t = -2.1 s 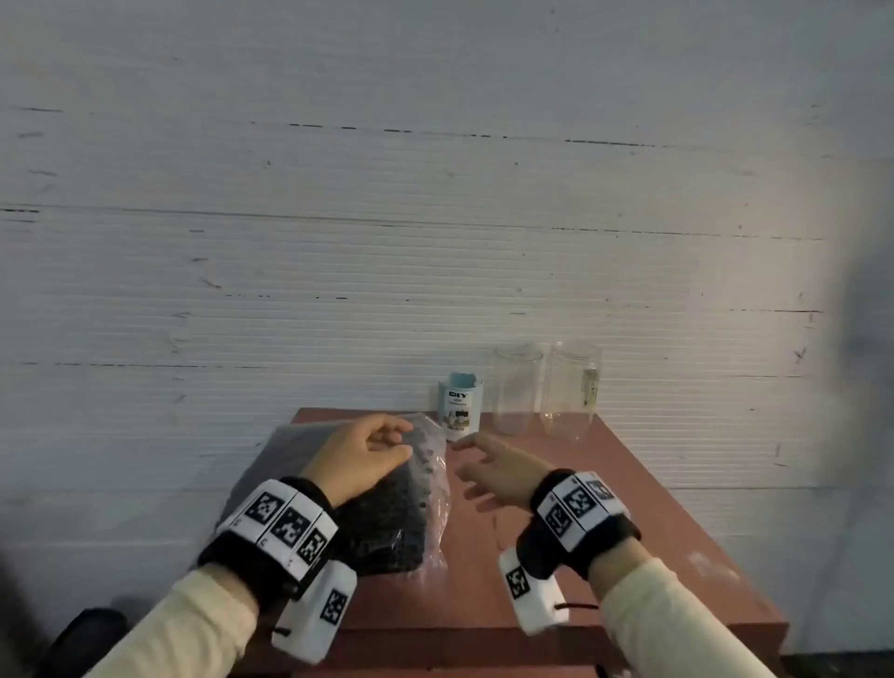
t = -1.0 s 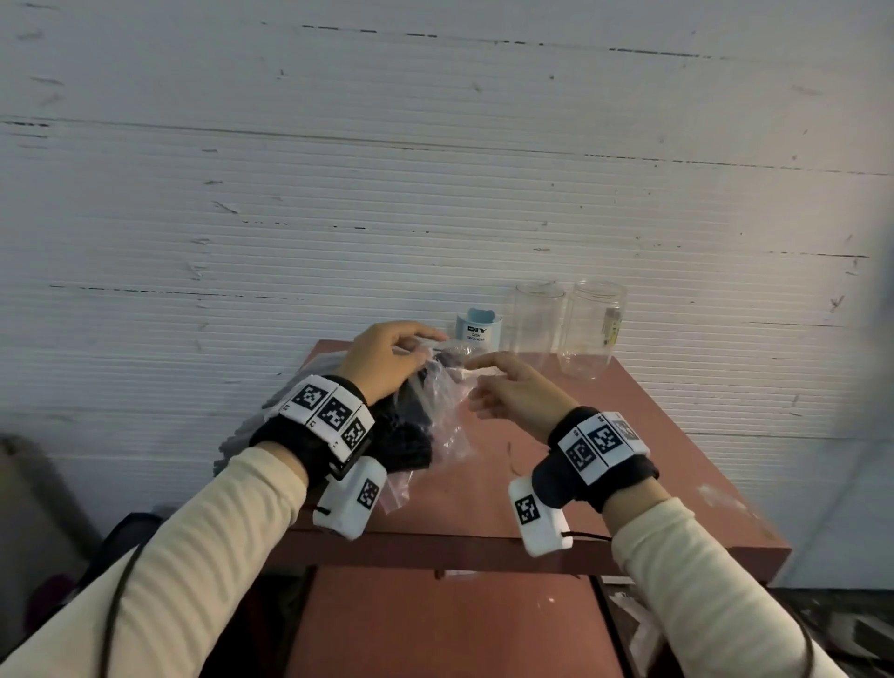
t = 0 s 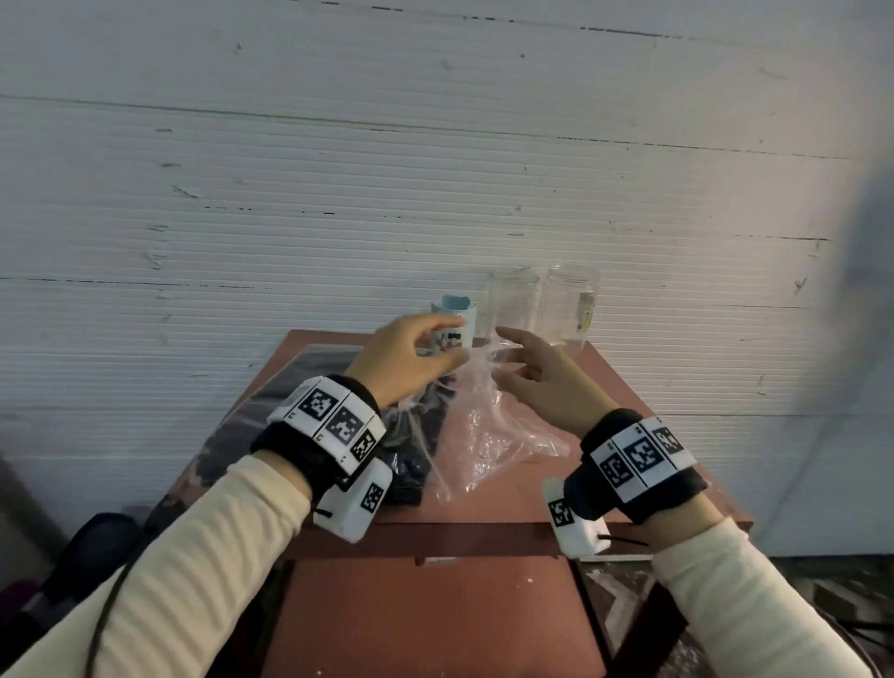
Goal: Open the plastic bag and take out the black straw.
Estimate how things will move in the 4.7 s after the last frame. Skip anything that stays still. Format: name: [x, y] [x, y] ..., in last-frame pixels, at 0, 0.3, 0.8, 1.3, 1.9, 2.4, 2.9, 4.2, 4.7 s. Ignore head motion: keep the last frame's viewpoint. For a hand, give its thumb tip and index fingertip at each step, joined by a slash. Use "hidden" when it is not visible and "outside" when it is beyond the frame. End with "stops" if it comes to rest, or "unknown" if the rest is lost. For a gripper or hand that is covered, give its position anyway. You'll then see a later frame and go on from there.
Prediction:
clear plastic bag of black straws: [380, 426] [372, 423] [388, 420] [364, 416] [380, 420] [370, 421] [381, 428] [393, 429] [394, 420]
left hand: [473, 353]/[467, 318] [482, 357]/[488, 337] [447, 348]/[468, 323] [512, 395]/[521, 365] [516, 345]/[509, 332] [479, 363]/[477, 345] [460, 349]/[464, 333] [410, 336]/[429, 333] [432, 356]/[426, 352]
right hand: [493, 369]/[496, 325] [519, 375]/[500, 341] [491, 367]/[479, 333] [570, 332]/[552, 320] [500, 366]/[507, 352] [518, 361]/[505, 355] [551, 356]/[580, 399] [553, 356]/[531, 339] [516, 353]/[515, 357]

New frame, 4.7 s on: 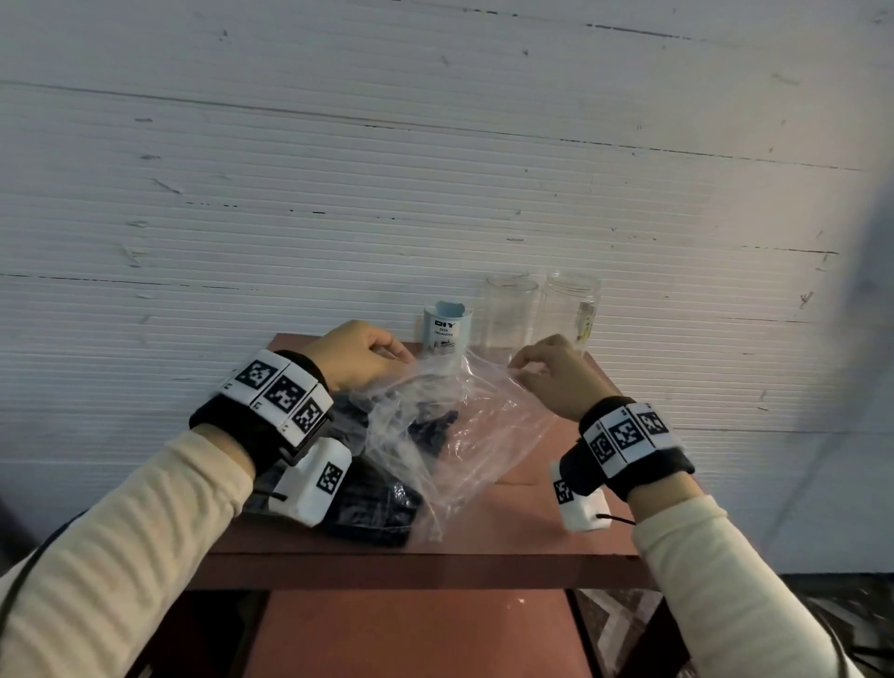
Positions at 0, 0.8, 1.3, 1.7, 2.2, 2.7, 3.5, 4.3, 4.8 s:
clear plastic bag of black straws: [377, 440] [373, 457] [373, 438] [401, 344] [380, 429] [382, 420] [393, 444] [389, 374] [384, 347]
left hand: [421, 369]/[415, 364] [412, 384]/[409, 375] [387, 348]/[411, 326] [380, 254]/[393, 218] [345, 339]/[363, 331] [349, 318]/[365, 327] [378, 394]/[373, 369] [374, 377]/[328, 296] [376, 345]/[304, 291]
right hand: [512, 367]/[511, 370] [455, 377]/[455, 379] [464, 369]/[448, 368] [461, 253]/[439, 235] [449, 311]/[444, 340] [454, 322]/[453, 310] [466, 421]/[464, 414] [441, 411]/[446, 303] [445, 344]/[447, 286]

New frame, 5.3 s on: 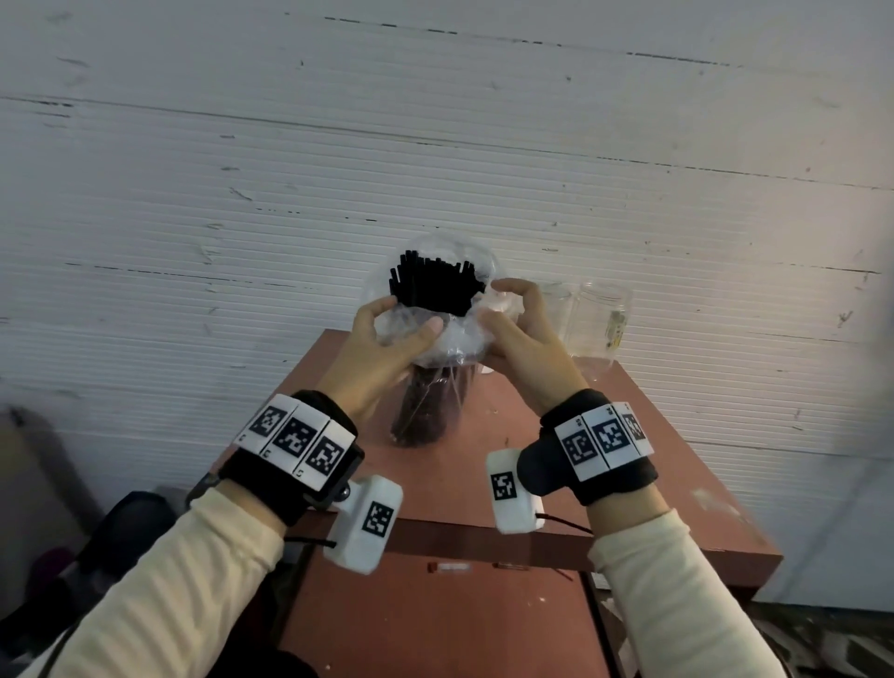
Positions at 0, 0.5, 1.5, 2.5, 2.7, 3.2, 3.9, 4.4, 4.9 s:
clear plastic bag of black straws: [436, 343] [437, 356] [458, 381] [454, 419] [454, 424] [452, 422] [459, 407] [456, 377] [451, 383]
left hand: [445, 325]/[403, 296] [432, 383]/[374, 307] [417, 411]/[405, 335] [407, 316]/[415, 317] [421, 329]/[418, 334] [402, 330]/[406, 325] [401, 368]/[409, 334] [390, 318]/[381, 305] [441, 357]/[389, 305]
right hand: [477, 310]/[486, 285] [462, 353]/[473, 316] [527, 340]/[521, 305] [500, 340]/[495, 328] [501, 338]/[494, 342] [483, 340]/[486, 358] [523, 332]/[519, 353] [513, 338]/[511, 304] [509, 332]/[518, 301]

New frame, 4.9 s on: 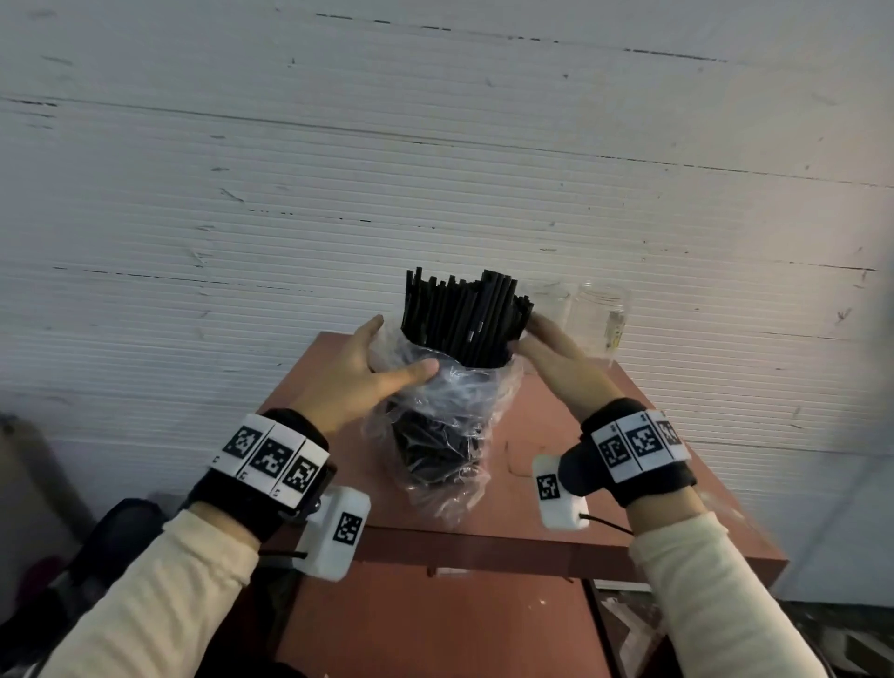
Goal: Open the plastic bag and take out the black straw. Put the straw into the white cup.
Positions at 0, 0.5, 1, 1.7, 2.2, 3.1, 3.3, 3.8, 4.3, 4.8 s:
clear plastic bag of black straws: [450, 389] [443, 395] [438, 397] [434, 392] [382, 350] [379, 379] [378, 379] [386, 382] [389, 391] [386, 391]
white cup with blue interior: [478, 325] [478, 325] [478, 325] [478, 325] [478, 325] [474, 336] [484, 337] [555, 384] stops
left hand: [439, 363]/[385, 309] [437, 369]/[378, 319] [416, 363]/[372, 314] [392, 351]/[411, 315] [372, 301]/[396, 282] [401, 364]/[406, 331] [401, 367]/[406, 332] [396, 351]/[415, 327] [408, 354]/[412, 327] [411, 357]/[408, 329]
right hand: [509, 335]/[517, 303] [496, 275]/[513, 228] [440, 296]/[435, 253] [429, 305]/[421, 262] [406, 338]/[425, 303] [467, 322]/[506, 308] [483, 324]/[520, 307] [549, 368]/[589, 346] [506, 341]/[521, 311] [448, 364]/[446, 360]

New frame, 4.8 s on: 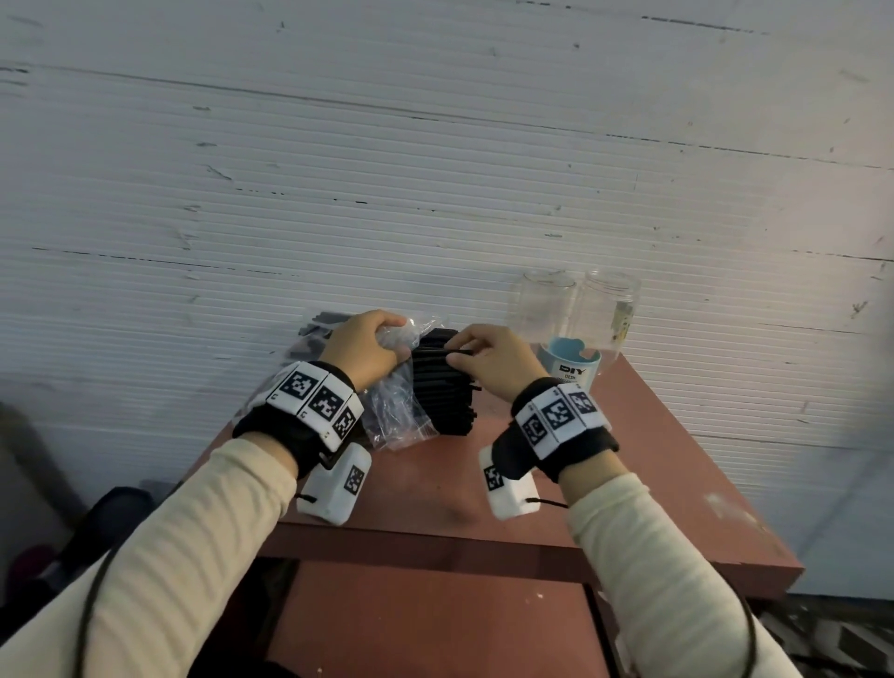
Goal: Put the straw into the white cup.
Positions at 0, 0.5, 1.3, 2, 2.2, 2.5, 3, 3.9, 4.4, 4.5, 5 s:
clear plastic bag of black straws: [380, 384] [381, 386] [383, 385] [357, 381] stops
bundle of black straws: hidden [446, 363] [470, 360] [572, 321] [622, 305] [596, 385] [592, 386] [670, 279] [591, 308] [590, 310] [571, 327]
left hand: [408, 349]/[405, 318] [410, 351]/[407, 318] [423, 344]/[419, 299] [563, 337]/[557, 335] [637, 315]/[619, 310] [638, 390]/[605, 390] [617, 395]/[597, 414] [608, 381]/[543, 330] [586, 384]/[556, 353] [583, 382]/[553, 348] [586, 386]/[588, 354]
right hand: [446, 356]/[445, 352] [459, 361]/[457, 351] [518, 347]/[512, 342] [604, 296]/[599, 271] [642, 232]/[655, 177] [589, 298]/[573, 299] [566, 331]/[597, 267] [644, 248]/[649, 259] [564, 291]/[589, 293] [562, 296]/[588, 297] [546, 305]/[564, 309]

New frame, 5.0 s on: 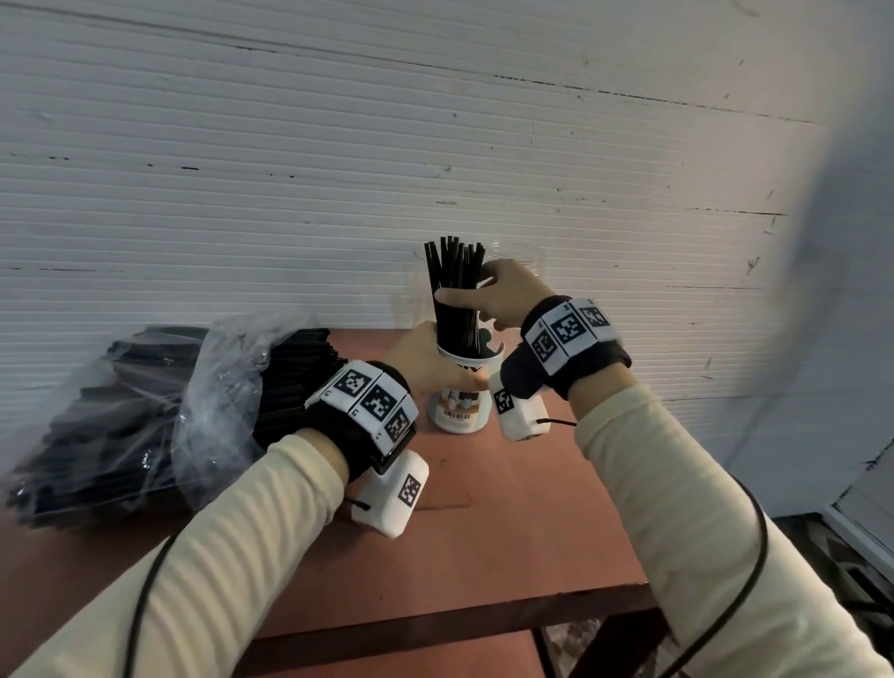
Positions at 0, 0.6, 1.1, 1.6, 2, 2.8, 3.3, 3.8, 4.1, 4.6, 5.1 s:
clear plastic bag of black straws: [175, 419] [175, 419] [209, 426] [205, 424] [211, 421] [179, 421] stops
bundle of black straws: hidden hidden hidden [304, 407] [320, 412] [388, 394] [481, 344] [470, 389] [467, 391] [523, 336] [500, 284]
left hand: [485, 386]/[484, 348] [405, 338]/[406, 307] [249, 401]/[249, 347] [240, 405]/[239, 343] [242, 405]/[245, 342] [392, 442]/[387, 394] [535, 352]/[510, 369] [519, 395]/[495, 436] [523, 399]/[495, 432] [551, 408]/[513, 361] [503, 380]/[462, 342]
right hand: [432, 290]/[458, 292] [434, 284]/[439, 281] [267, 415]/[271, 406] [297, 407]/[293, 397] [311, 411]/[323, 393] [430, 383]/[427, 374] [499, 236]/[478, 187] [457, 319]/[447, 309] [453, 323]/[460, 257] [493, 295]/[515, 303] [477, 246]/[508, 259]

